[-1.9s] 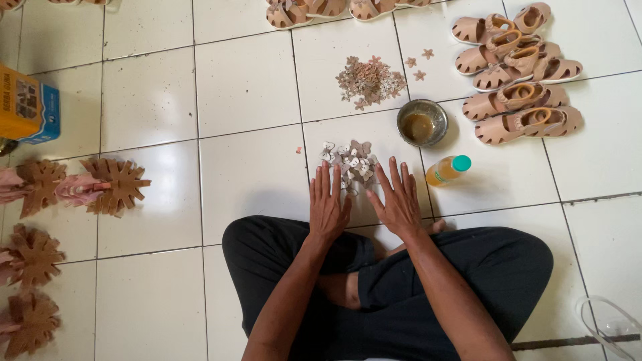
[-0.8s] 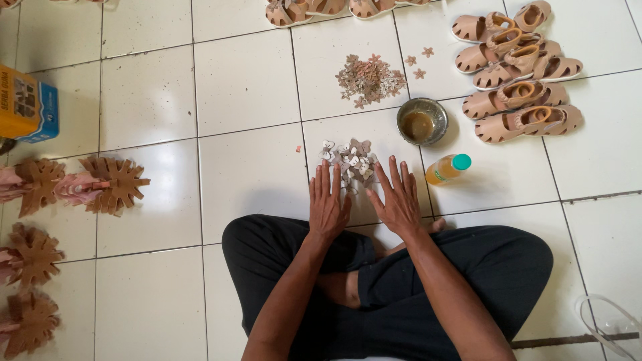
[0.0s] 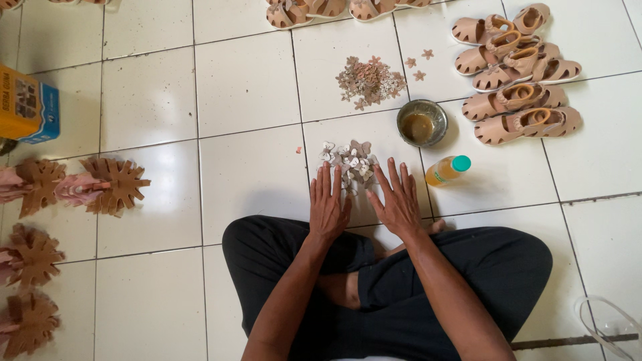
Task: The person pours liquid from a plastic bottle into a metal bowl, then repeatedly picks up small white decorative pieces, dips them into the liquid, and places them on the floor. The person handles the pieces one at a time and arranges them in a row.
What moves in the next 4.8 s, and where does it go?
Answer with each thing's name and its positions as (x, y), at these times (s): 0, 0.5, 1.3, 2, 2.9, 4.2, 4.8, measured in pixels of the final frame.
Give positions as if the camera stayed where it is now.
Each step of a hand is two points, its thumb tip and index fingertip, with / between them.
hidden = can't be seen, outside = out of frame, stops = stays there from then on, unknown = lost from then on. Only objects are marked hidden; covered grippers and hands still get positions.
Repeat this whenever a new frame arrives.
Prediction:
plastic bottle of amber liquid: (444, 171) (444, 171) (433, 174) (411, 187) (399, 177) (390, 209) (428, 187)
teal bottle cap: (461, 163) (461, 163) (429, 160) (408, 173) hidden (441, 192) (433, 196)
left hand: (350, 197)/(336, 168) (351, 196)/(342, 172) (418, 176)/(440, 157) (422, 175)/(407, 160) (390, 188)/(384, 167) (395, 230)/(385, 197) (441, 208)/(411, 167)
right hand: (369, 194)/(377, 166) (370, 197)/(375, 174) (417, 177)/(431, 153) (392, 192)/(406, 171) (430, 142)/(436, 182) (431, 203)/(428, 184) (417, 200)/(433, 171)

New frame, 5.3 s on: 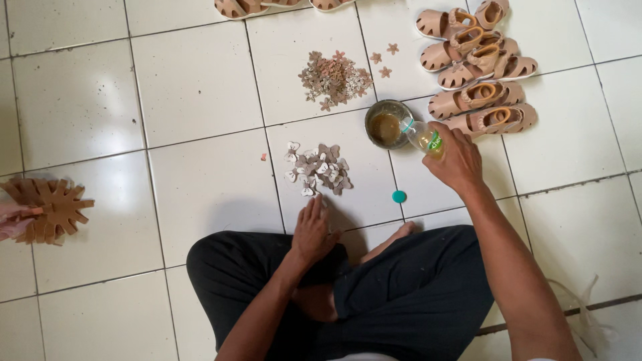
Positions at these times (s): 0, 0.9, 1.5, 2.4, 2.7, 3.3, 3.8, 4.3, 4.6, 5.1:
plastic bottle of amber liquid: (427, 138) (424, 127) (424, 126) (424, 127) (424, 131) (400, 163) (412, 115) (346, 160) (342, 176) (351, 193)
teal bottle cap: (399, 197) (399, 197) (399, 197) (399, 197) (399, 197) (399, 197) (399, 197) (395, 199) (389, 172) (372, 194)
left hand: (338, 235)/(326, 206) (306, 224)/(281, 183) (307, 225)/(282, 182) (305, 225)/(280, 182) (306, 218)/(280, 180) (303, 215)/(280, 184) (400, 162)/(369, 117) (363, 184)/(336, 157) (354, 197)/(327, 165) (355, 214)/(337, 177)
right hand: (429, 157)/(433, 123) (434, 147)/(432, 114) (435, 146)/(433, 111) (428, 148)/(436, 112) (411, 142)/(425, 121) (390, 171)/(400, 155) (390, 133)/(418, 98) (391, 207)/(396, 191) (383, 182)/(386, 161) (375, 211)/(361, 177)

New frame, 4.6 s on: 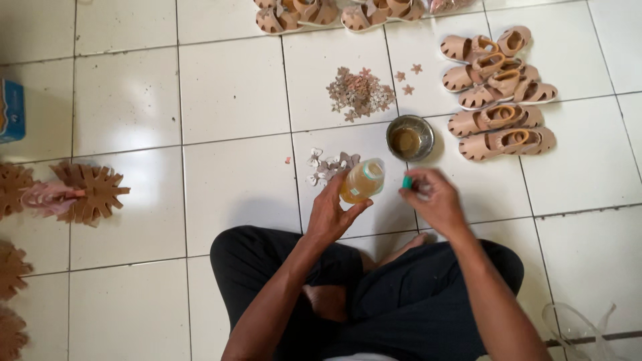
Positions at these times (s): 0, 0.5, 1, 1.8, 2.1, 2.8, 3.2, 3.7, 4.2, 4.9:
plastic bottle of amber liquid: (361, 183) (367, 201) (368, 230) (369, 235) (366, 231) (487, 185) (515, 195) (545, 210) (573, 232) (594, 229)
teal bottle cap: (406, 183) (391, 198) (387, 227) (396, 224) (399, 223) (509, 178) (539, 192) (568, 212) (601, 238) hidden
small metal bowl: (410, 138) (410, 138) (410, 138) (410, 138) (410, 138) (410, 138) (408, 138) (443, 179) (508, 214) (523, 215)
pile of white and tan bow pieces: (330, 166) (330, 166) (330, 166) (330, 166) (330, 166) (330, 166) (330, 166) (330, 166) (330, 166) (340, 176)
left hand: (371, 204)/(348, 171) (371, 220)/(357, 183) (374, 246)/(370, 215) (370, 257)/(368, 227) (364, 238)/(358, 218) (376, 215)/(367, 194) (379, 152)/(364, 140) (402, 185)/(400, 171) (466, 219)/(466, 201) (311, 170)/(302, 157)
right hand: (400, 192)/(404, 172) (393, 214)/(382, 181) (391, 243)/(382, 213) (388, 217)/(415, 224) (384, 214)/(406, 234) (470, 194)/(485, 182) (496, 200)/(516, 191) (520, 214)/(540, 211) (545, 233)/(569, 230) (457, 196)/(454, 176)

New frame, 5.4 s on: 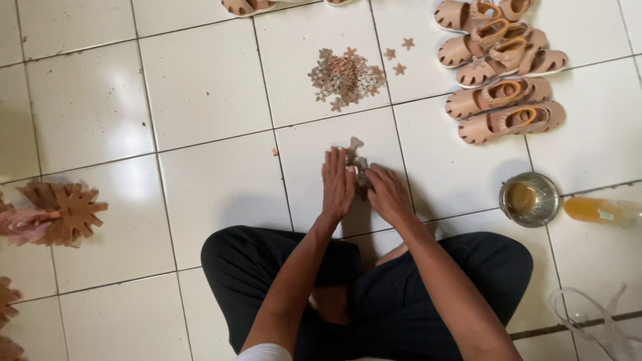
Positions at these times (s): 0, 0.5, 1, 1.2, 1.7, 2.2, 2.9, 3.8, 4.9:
small metal bowl: (530, 200) (524, 196) (459, 181) (420, 167) (412, 172) stops
pile of white and tan bow pieces: (356, 167) (368, 178) (372, 192) (362, 187) (351, 189) stops
small white bow piece: hidden hidden hidden hidden hidden (328, 200) (339, 207) (343, 205) (356, 203)
left hand: (352, 168)/(342, 147) (343, 163)/(341, 153) (352, 190)/(358, 168) (367, 206)/(373, 181) (324, 194)/(318, 203) (333, 205)/(326, 210) (335, 208)/(337, 206) (339, 205)/(346, 202) (348, 206)/(357, 200)
right hand: (369, 191)/(365, 168) (536, 181)/(563, 176) (477, 188)/(500, 163) (438, 175)/(458, 151) (387, 202)/(390, 186) (364, 198)/(364, 177) (395, 185)/(408, 165) (390, 192)/(418, 149) (414, 207)/(413, 197)

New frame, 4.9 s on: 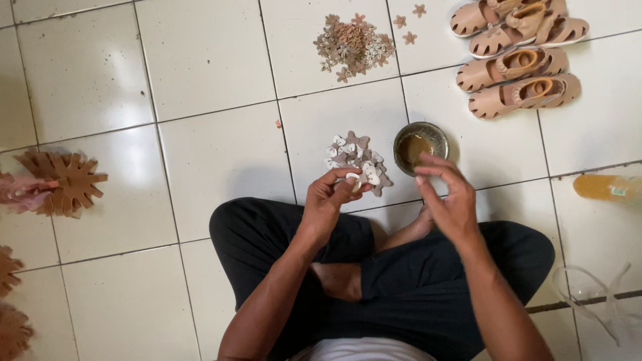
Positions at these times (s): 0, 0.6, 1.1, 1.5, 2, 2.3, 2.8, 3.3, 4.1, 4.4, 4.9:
small white bow piece: (361, 176) (380, 185) (385, 188) (379, 193) (349, 187) (339, 189) (357, 190) (355, 192) (346, 188) (347, 187) (353, 185)
left hand: (353, 180)/(362, 174) (372, 188)/(383, 181) (376, 196)/(382, 189) (371, 202)/(379, 192) (337, 192)/(342, 183) (331, 194)/(333, 185) (348, 196)/(352, 186) (350, 198)/(354, 188) (339, 193)/(343, 188) (340, 192)/(345, 187) (344, 188)/(351, 188)
right hand: (420, 182)/(419, 172) (406, 204)/(387, 192) (403, 207)/(385, 196) (402, 210)/(392, 194) (405, 171)/(421, 151) (399, 172)/(415, 157) (393, 209)/(384, 195) (386, 219)/(373, 207) (411, 177)/(414, 172) (403, 171)/(415, 154) (408, 182)/(408, 176)

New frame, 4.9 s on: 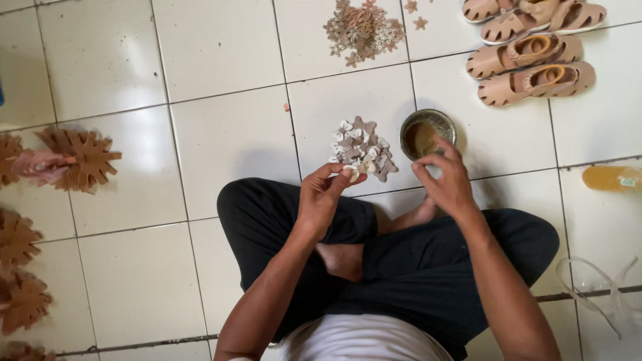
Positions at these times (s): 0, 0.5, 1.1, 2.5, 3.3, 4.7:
small white bow piece: (358, 170) (364, 177) (360, 172) (436, 78) stops
small white bow piece: hidden hidden hidden hidden (343, 169) (354, 163)
left hand: (349, 172)/(356, 172) (357, 177)/(366, 170) (347, 171)/(356, 169) (337, 166)/(335, 155) (338, 158)/(345, 164) (347, 163)/(353, 155)
right hand: (413, 169)/(414, 164) (381, 190)/(364, 176) (378, 200)/(365, 183) (446, 95)/(463, 73) (362, 155)/(361, 128) (415, 167)/(424, 163)

